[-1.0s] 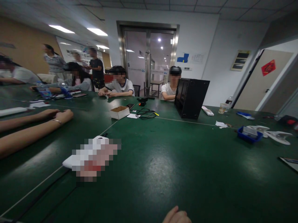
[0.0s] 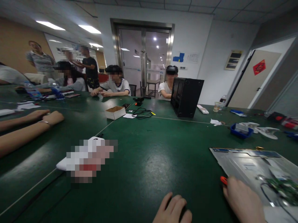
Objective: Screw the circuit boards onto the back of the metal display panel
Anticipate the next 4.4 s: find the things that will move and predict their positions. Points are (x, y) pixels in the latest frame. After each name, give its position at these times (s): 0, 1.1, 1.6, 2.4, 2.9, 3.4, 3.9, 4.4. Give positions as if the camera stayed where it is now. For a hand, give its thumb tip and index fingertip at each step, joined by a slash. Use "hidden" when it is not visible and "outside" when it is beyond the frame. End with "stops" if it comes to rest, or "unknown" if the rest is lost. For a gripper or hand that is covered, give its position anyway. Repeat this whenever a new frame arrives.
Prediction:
metal display panel: (261, 180) (195, 189) (174, 187) (165, 185) stops
orange and black screwdriver: (224, 181) hidden (225, 203) (198, 183) (196, 176) (197, 171) (166, 158) (155, 165)
left hand: (187, 215)/(188, 213) (163, 177)/(159, 158) (147, 171)/(147, 155) (147, 170)/(150, 167) (148, 171)/(149, 173) (146, 177)/(149, 176) (151, 164)/(153, 167) (149, 163)/(151, 165)

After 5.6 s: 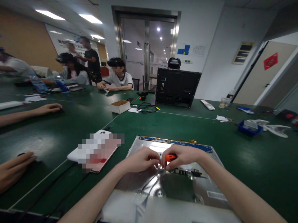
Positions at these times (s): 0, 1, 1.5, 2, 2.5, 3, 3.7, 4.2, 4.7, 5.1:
green circuit board: (184, 173) (179, 185) (178, 183) (179, 164) (187, 166) (182, 186) (180, 184) (184, 180) stops
orange and black screwdriver: (170, 159) (187, 162) (200, 197) (202, 164) (204, 173) (204, 202) (199, 194) (178, 152) (174, 154) (208, 169)
left hand: (159, 164)/(162, 169) (155, 175)/(153, 176) (159, 178)/(157, 173) (163, 167)/(162, 171) (156, 151)/(158, 154) (157, 157)/(158, 157) (160, 163)/(164, 156) (158, 156)/(161, 156) (157, 156)/(159, 156) (156, 155)/(160, 148)
right hand: (166, 172)/(165, 170) (183, 171)/(180, 168) (192, 200)/(185, 186) (189, 162)/(188, 166) (197, 172)/(188, 166) (200, 199)/(187, 187) (190, 191)/(186, 183) (176, 155)/(175, 157) (172, 156)/(168, 154) (201, 163)/(198, 158)

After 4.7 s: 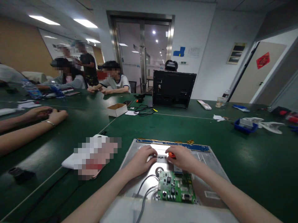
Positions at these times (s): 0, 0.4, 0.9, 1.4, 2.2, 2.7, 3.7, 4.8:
orange and black screwdriver: (172, 155) (206, 169) (199, 161) (195, 157) (187, 151) stops
small black screw: hidden hidden hidden hidden (158, 152) (159, 155) (162, 163) (162, 166)
left hand: (155, 158)/(157, 158) (154, 158)/(157, 150) (155, 153)/(157, 147) (165, 150)/(164, 147) (156, 153)/(156, 154) (158, 152)/(157, 154) (162, 163)/(161, 163) (160, 168)/(161, 167)
right hand: (170, 158)/(166, 156) (199, 164)/(195, 159) (196, 159)/(193, 157) unknown

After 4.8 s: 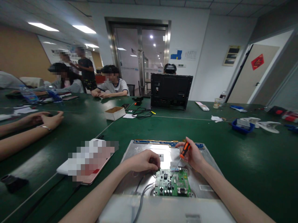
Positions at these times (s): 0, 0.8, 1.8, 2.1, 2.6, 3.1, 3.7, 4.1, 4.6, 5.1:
orange and black screwdriver: (183, 153) (183, 153) (183, 150) (175, 136) (175, 139) (168, 145) (164, 148) stops
right hand: (183, 136)/(177, 147) (183, 136)/(177, 147) (185, 133)/(179, 144) (173, 134)/(176, 135) (175, 136)/(183, 130) (164, 148)/(170, 133) (163, 150)/(165, 135) (163, 151)/(164, 136) (162, 151)/(164, 137) (162, 153)/(163, 137)

